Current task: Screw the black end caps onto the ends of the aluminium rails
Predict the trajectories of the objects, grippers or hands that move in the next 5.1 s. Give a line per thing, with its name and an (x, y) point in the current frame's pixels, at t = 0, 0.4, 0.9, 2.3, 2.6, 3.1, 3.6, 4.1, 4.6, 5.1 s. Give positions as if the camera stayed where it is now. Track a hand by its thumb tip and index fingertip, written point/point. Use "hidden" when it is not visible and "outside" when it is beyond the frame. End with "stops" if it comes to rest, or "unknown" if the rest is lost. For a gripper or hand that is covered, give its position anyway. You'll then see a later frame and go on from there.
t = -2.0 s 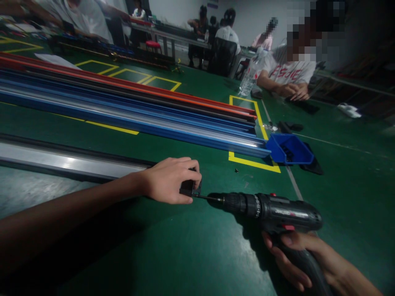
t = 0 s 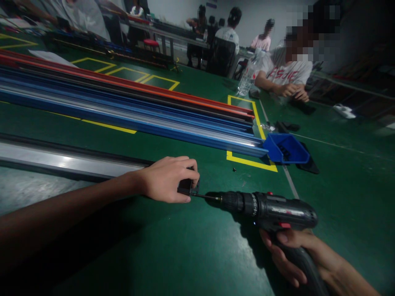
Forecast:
black cordless drill: (278, 214) (278, 214) (278, 214) (288, 212) (318, 199) (320, 199) (300, 201) (275, 185) (272, 189) (272, 190)
small black screw: (234, 169) (234, 169) (234, 169) (234, 169) (230, 167) (220, 161) (207, 154) (194, 154) (194, 157) (194, 159)
left hand: (189, 198)/(191, 188) (188, 198)/(191, 188) (189, 198)/(191, 188) (201, 183)/(203, 175) (221, 166)/(222, 166) (230, 167)/(233, 172) (209, 159)/(212, 155) (196, 158)/(194, 156) (194, 160)/(193, 155) (194, 162)/(193, 159)
right hand: (278, 235)/(268, 243) (279, 235)/(268, 243) (280, 236)/(266, 242) (290, 232)/(267, 233) (316, 217)/(297, 211) (315, 217)/(300, 209) (301, 221)/(285, 216) (278, 207)/(260, 205) (276, 211)/(259, 209) (275, 211)/(256, 209)

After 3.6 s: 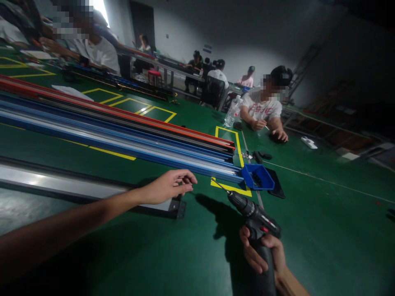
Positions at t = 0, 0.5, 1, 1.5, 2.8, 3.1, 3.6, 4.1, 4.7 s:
black cordless drill: (259, 223) (242, 210) (241, 212) stops
small black screw: (192, 184) (182, 184) (182, 186) (182, 187) stops
left hand: (193, 188)/(196, 184) (183, 187)/(182, 185) (182, 188)/(182, 183) (182, 189)/(181, 187) stops
right hand: (261, 240)/(248, 236) (244, 228)/(231, 226) (243, 232)/(230, 230) stops

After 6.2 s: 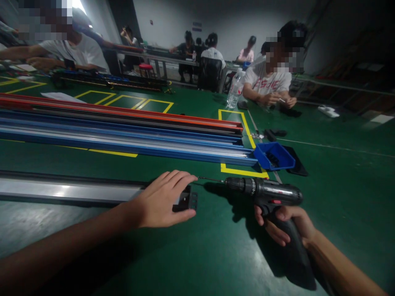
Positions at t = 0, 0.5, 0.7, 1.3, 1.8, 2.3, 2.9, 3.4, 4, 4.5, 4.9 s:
black cordless drill: (273, 196) (268, 199) (267, 198) (264, 197) stops
small black screw: (199, 179) (192, 190) stops
left hand: (192, 211)/(196, 181) (190, 213)/(192, 192) stops
right hand: (277, 216)/(259, 214) (273, 220)/(255, 219) (273, 220)/(255, 220) (270, 219)/(253, 218) (267, 216)/(257, 219) stops

